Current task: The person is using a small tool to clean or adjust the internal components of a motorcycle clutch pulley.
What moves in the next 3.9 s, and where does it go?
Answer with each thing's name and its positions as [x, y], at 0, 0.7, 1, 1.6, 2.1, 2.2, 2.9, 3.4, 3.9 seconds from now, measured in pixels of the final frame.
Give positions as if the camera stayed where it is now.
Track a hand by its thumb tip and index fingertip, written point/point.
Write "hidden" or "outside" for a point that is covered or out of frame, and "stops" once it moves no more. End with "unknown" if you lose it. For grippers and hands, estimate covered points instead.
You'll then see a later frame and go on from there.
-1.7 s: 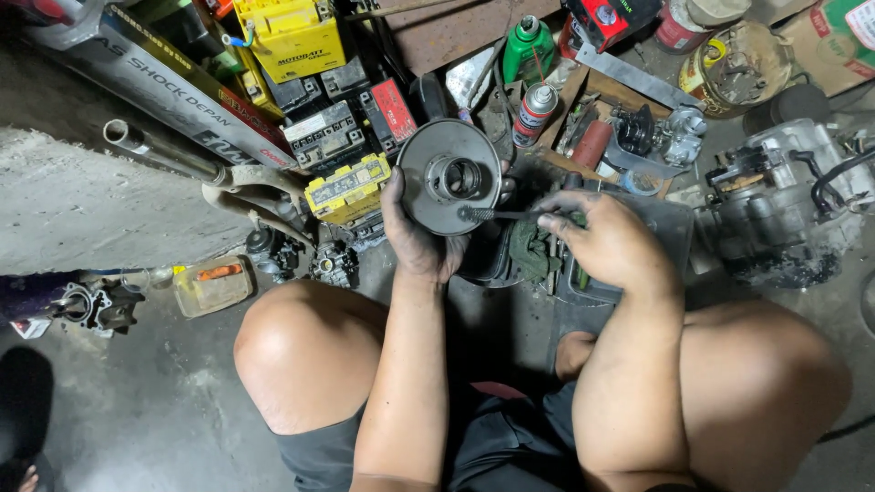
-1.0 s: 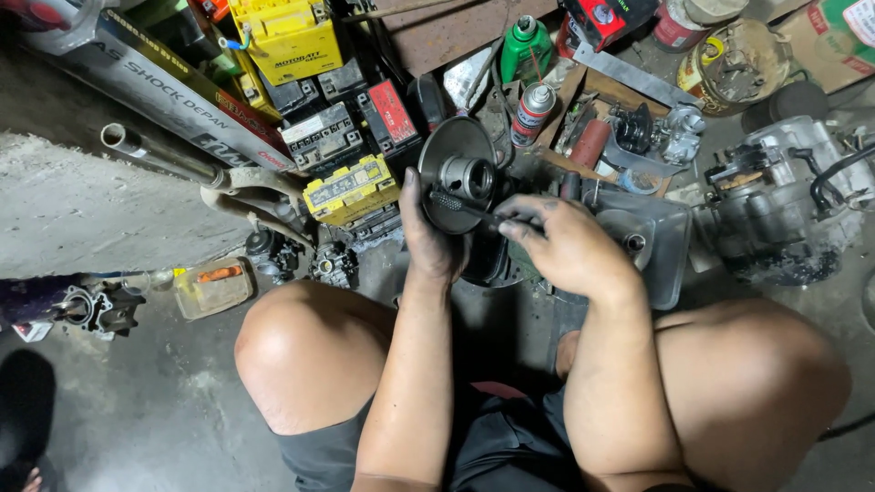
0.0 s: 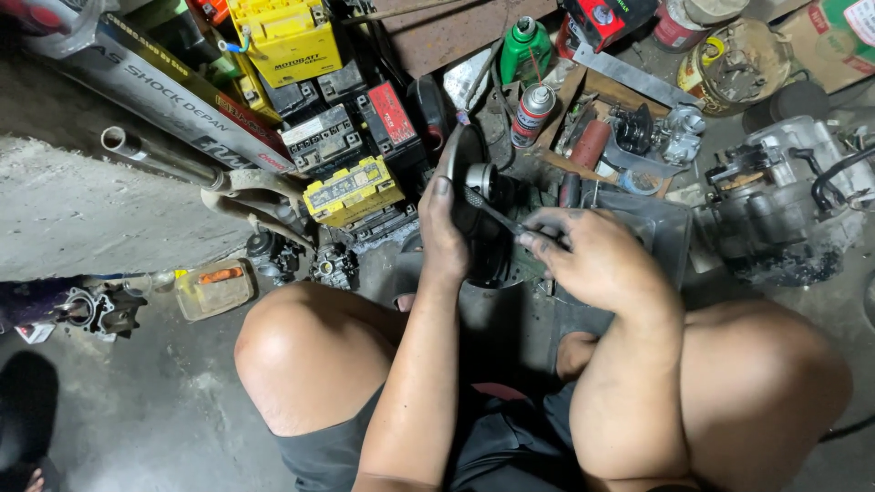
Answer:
round metal clutch pulley half: [468, 178] [480, 181] [483, 185] [476, 195] [479, 197] [478, 197] [451, 184] stops
small black cleaning brush: [506, 221] [532, 213] [537, 196] [546, 188] [536, 186] [540, 191] [529, 203] [512, 216] [523, 197]
left hand: [447, 179]/[461, 132] [463, 182]/[472, 138] [466, 191]/[487, 149] [430, 176]/[474, 166] [433, 173]/[483, 165] [426, 174]/[477, 166] [387, 170]/[433, 152] [381, 172]/[423, 149] [393, 192]/[428, 162]
right hand: [539, 243]/[528, 231] [571, 236]/[572, 223] [570, 217]/[570, 203] [583, 200]/[579, 193] [577, 199]/[571, 191] [583, 204]/[577, 194] [553, 211]/[542, 203] [535, 223]/[527, 216] [543, 209]/[535, 203]

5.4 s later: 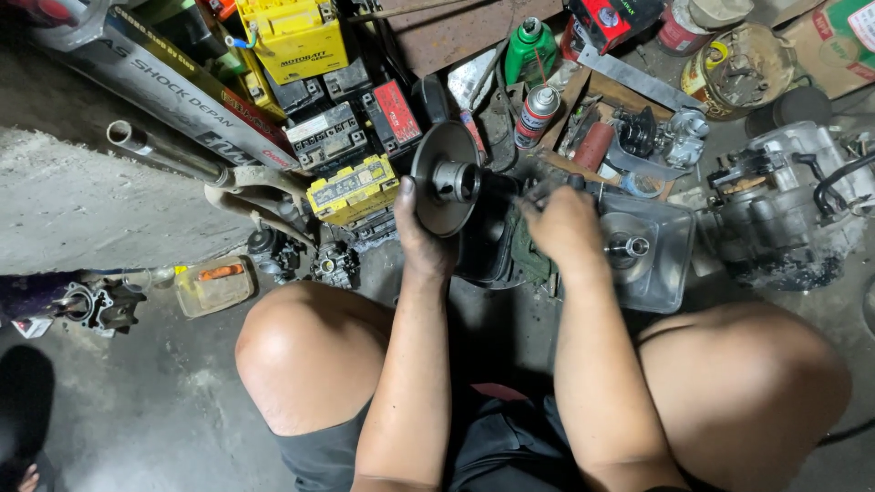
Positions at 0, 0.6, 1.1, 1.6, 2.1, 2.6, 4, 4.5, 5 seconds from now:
round metal clutch pulley half: [447, 179] [450, 178] [451, 180] [452, 178] [459, 180] [466, 180] [491, 191] [493, 193] [494, 185]
small black cleaning brush: [514, 198] [507, 176] [519, 209] [497, 229] [510, 220] [506, 209] [551, 192] stops
left hand: [400, 181]/[433, 156] [388, 176]/[426, 149] [390, 187]/[425, 157] [395, 178]/[434, 152] [400, 178]/[438, 156] [441, 182]/[473, 154] [473, 200]/[500, 161] [467, 202]/[499, 162] [478, 198]/[497, 159]
right hand: [524, 206]/[530, 203] [530, 195]/[522, 192] [534, 217]/[528, 224] [522, 228]/[513, 235] [538, 219]/[530, 216] [536, 212]/[528, 202] [590, 208]/[586, 200] [589, 207]/[583, 202] [582, 211]/[579, 203]

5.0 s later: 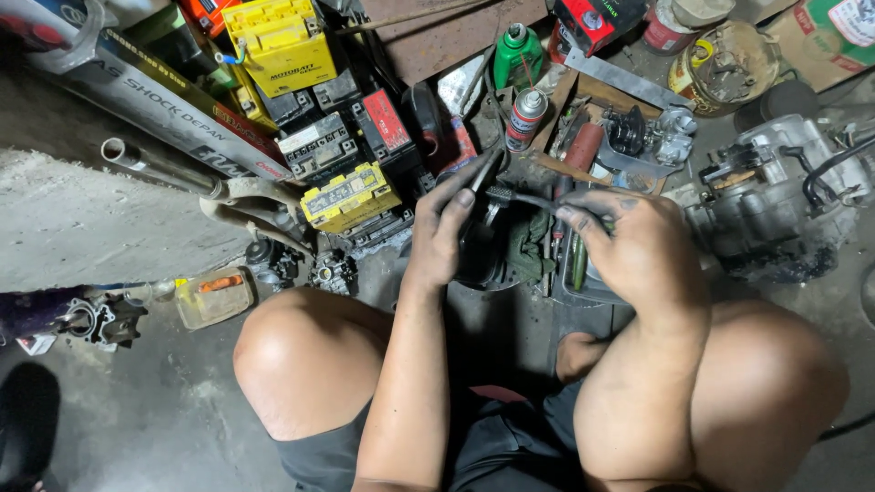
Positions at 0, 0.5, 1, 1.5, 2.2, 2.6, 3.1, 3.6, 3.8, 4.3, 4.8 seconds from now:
round metal clutch pulley half: [483, 189] [479, 188] [465, 189] [446, 186] [437, 185] [443, 185] [429, 185] [471, 190] stops
small black cleaning brush: [537, 201] [523, 218] [535, 208] [551, 180] [506, 206] [506, 210] [542, 176] [520, 204] [519, 199] [521, 212] [512, 208]
left hand: [468, 201]/[485, 163] [463, 189]/[478, 156] [440, 180]/[470, 169] [399, 175]/[436, 159] [386, 180]/[423, 161] [394, 177]/[430, 159] [374, 180]/[410, 162] [455, 192]/[472, 149] stops
right hand: [570, 212]/[568, 204] [543, 223]/[544, 212] [555, 221]/[554, 201] [578, 208]/[576, 192] [516, 216]/[508, 201] [519, 205]/[517, 196] [562, 200]/[562, 188] [536, 211]/[532, 199] [540, 209]/[541, 194] [550, 223]/[543, 215] [534, 216]/[526, 208]

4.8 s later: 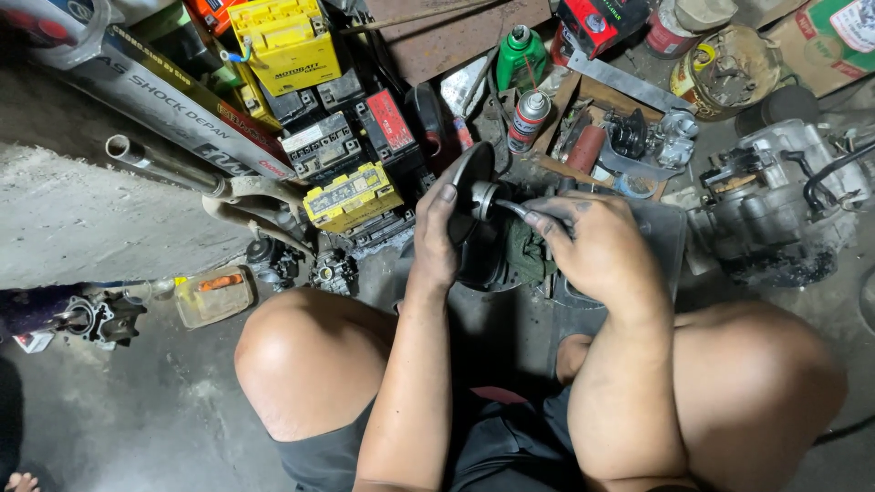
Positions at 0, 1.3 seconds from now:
left hand: [455, 193]/[476, 149] [466, 193]/[487, 164]
right hand: [536, 217]/[528, 208] [554, 222]/[553, 211]

